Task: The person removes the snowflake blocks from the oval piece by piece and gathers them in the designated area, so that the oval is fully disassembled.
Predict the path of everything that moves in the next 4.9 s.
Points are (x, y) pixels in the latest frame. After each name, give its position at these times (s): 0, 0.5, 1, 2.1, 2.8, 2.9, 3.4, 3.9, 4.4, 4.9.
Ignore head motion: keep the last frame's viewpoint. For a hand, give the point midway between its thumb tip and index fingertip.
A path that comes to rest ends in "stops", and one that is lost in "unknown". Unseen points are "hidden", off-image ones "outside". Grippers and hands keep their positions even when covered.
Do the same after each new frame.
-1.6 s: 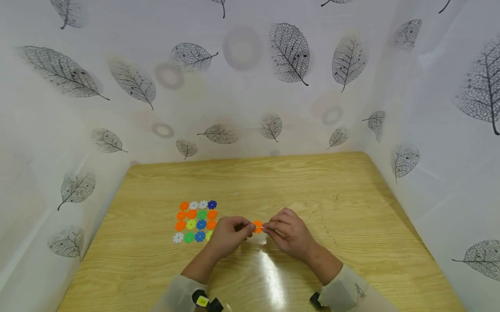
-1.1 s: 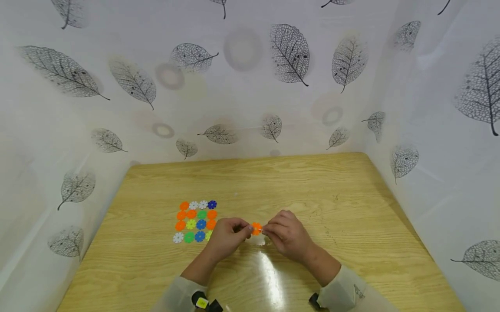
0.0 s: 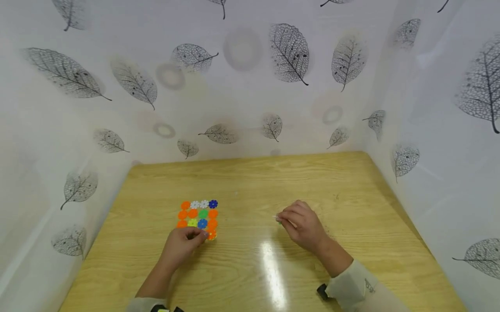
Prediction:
orange snowflake block: (211, 235) (202, 244) (199, 247) stops
white snowflake block: (278, 218) (274, 218) (274, 221) (268, 224) (265, 223) (265, 223) (262, 224) (258, 227) stops
green snowflake block: hidden hidden hidden (271, 229) (269, 228) (269, 228) (266, 229) (263, 231) stops
left hand: (207, 235) (198, 246) (194, 250) (211, 237) (239, 229) (241, 228) (253, 227) (258, 228) (256, 229) (254, 228)
right hand: (276, 218) (274, 220) (272, 221) (267, 225) (266, 224) (266, 224) (263, 225) (261, 228) stops

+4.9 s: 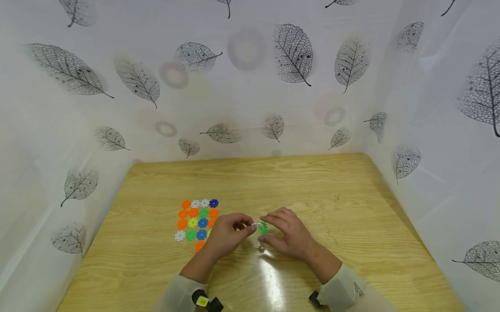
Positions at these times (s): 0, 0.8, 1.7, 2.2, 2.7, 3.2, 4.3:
white snowflake block: (256, 224) (253, 224) (218, 218) (201, 226) (193, 239) (189, 246) (189, 246)
left hand: (255, 228) (250, 225) (216, 222) (198, 228) (190, 238) (183, 247) (184, 246)

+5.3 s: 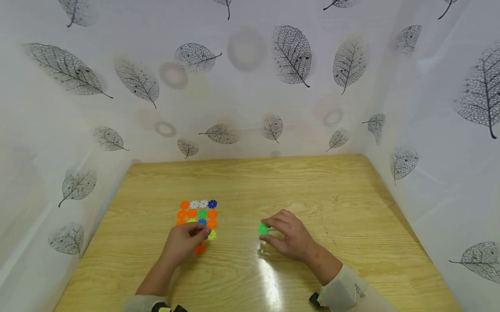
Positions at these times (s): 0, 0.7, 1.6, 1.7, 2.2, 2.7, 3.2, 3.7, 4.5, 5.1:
green snowflake block: (263, 229) (260, 230) (259, 233) (258, 233) (257, 237) (250, 235) (247, 236) (219, 228) (188, 239) (175, 247)
white snowflake block: hidden hidden hidden hidden (265, 237) (259, 236) (254, 236) (260, 233) (230, 241) (214, 246)
left hand: (209, 232) (231, 228) (252, 234) (253, 235) (254, 237) (247, 236) (243, 237) (216, 228) (182, 236) (170, 245)
right hand: (260, 232) (256, 234) (256, 236) (256, 236) (254, 239) (255, 238) (255, 240) (260, 235) (229, 243) (214, 244)

